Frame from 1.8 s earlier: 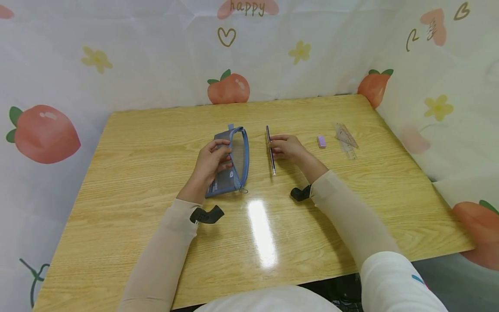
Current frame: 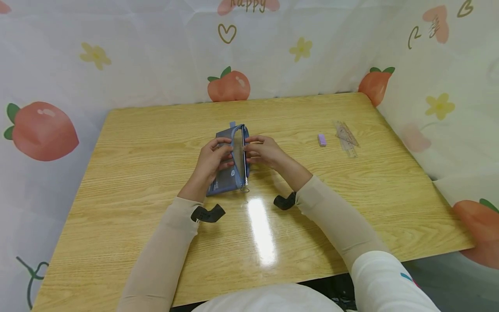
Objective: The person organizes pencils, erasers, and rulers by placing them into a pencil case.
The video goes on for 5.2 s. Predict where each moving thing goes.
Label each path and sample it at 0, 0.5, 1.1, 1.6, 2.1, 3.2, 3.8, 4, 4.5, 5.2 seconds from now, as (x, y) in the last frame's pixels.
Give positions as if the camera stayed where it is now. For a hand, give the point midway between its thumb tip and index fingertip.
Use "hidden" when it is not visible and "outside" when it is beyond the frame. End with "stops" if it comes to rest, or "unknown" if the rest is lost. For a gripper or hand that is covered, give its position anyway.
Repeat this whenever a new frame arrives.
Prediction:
purple eraser: (321, 139) (321, 139) (321, 139) (321, 139) (321, 139) (323, 143) (321, 139) (320, 139) (311, 142) (286, 143)
right hand: (241, 144) (241, 142) (239, 142) (239, 142) (249, 139) (320, 134) (319, 137) (318, 138) (310, 138) (287, 138)

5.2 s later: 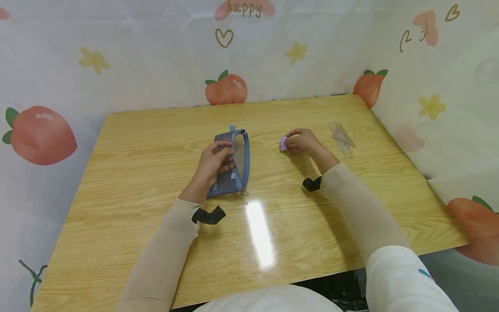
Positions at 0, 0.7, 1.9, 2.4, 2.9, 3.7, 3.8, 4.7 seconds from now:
purple eraser: (283, 144) (253, 145) (244, 153) (240, 155) stops
right hand: (284, 139) (254, 141) (244, 149) (259, 139) (334, 127) (339, 134) stops

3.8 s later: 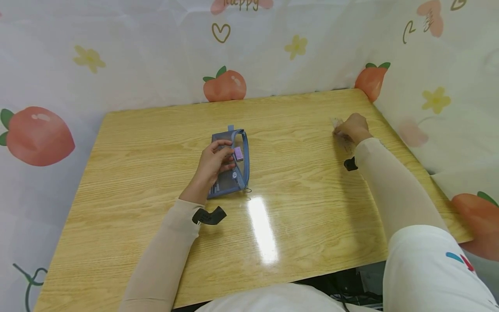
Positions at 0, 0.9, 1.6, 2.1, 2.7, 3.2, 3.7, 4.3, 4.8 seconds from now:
clear straight ruler: (342, 137) (341, 138) (337, 138) (323, 140) (299, 147) (281, 155) (265, 159) (254, 163) (250, 163)
right hand: (339, 130) (339, 128) (334, 124) (320, 128) (298, 136) (281, 142) (264, 145) (252, 149) (249, 148)

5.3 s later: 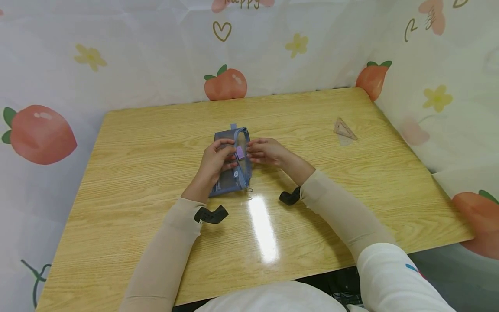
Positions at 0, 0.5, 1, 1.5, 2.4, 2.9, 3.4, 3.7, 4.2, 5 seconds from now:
brownish transparent triangle ruler: (345, 130) (345, 130) (345, 130) (343, 129) (343, 129) (343, 132) (332, 133) (317, 138) (299, 146) (267, 152)
right hand: (245, 147) (245, 149) (296, 123) (348, 129) (349, 130) (348, 128) (335, 128) (321, 132) (303, 139) (270, 144)

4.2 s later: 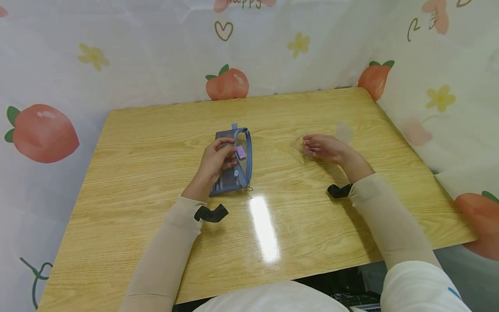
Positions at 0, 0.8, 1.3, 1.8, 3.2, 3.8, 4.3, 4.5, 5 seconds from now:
brownish transparent triangle ruler: (300, 146) (268, 152) (255, 155) (246, 157) hidden hidden hidden hidden hidden
right hand: (304, 139) (272, 144) (257, 149) (249, 152) (334, 127) (344, 127) stops

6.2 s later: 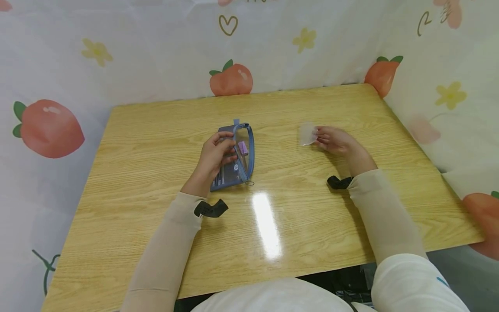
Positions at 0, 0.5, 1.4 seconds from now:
clear plastic protractor: (308, 134) (288, 138) (259, 146)
right hand: (315, 129) (294, 132) (262, 139)

